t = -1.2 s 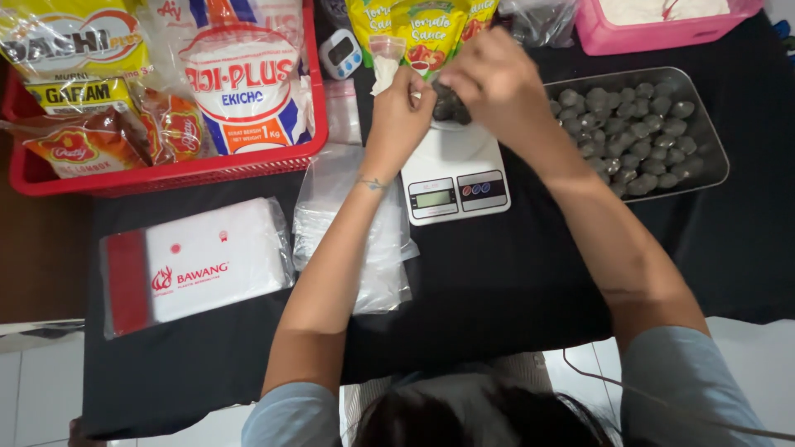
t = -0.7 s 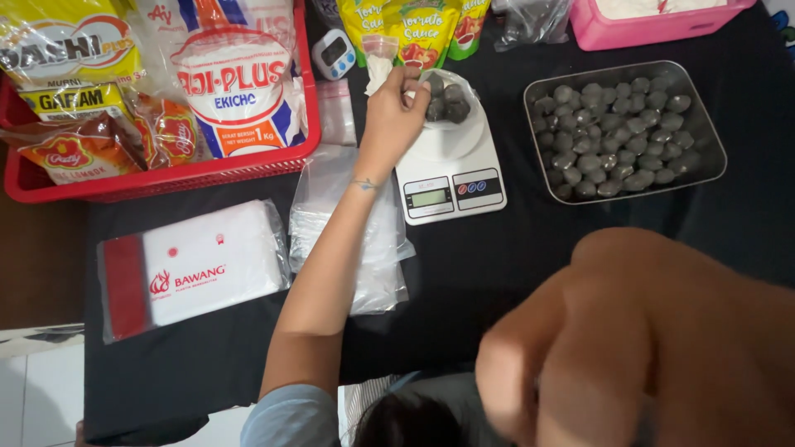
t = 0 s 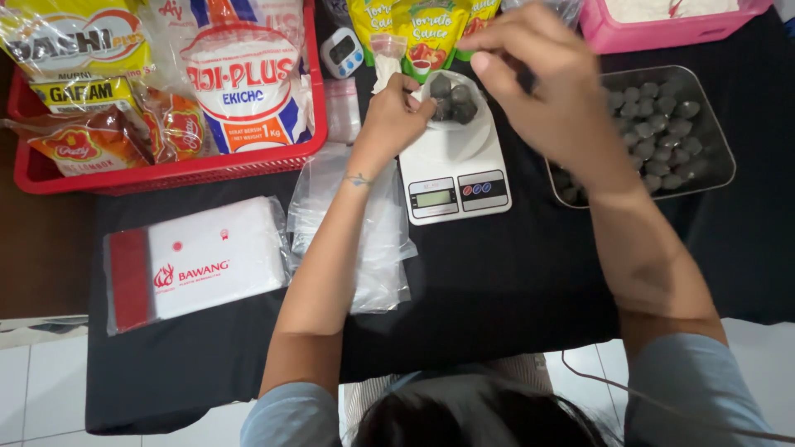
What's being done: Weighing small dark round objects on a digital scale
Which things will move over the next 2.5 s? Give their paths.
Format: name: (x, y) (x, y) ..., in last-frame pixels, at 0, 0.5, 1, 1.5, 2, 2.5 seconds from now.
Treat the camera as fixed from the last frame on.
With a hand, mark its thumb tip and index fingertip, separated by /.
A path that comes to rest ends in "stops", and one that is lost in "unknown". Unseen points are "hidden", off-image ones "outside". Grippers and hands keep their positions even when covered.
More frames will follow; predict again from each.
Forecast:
left hand: (432, 100)/(418, 92) (417, 96)/(413, 103) (417, 79)/(419, 83) (433, 91)/(420, 75) (419, 98)/(420, 70) (419, 93)/(410, 90)
right hand: (480, 55)/(464, 44) (501, 87)/(490, 90) (490, 76)/(497, 75) (488, 84)/(486, 67) (489, 87)/(491, 61) (502, 81)/(487, 72)

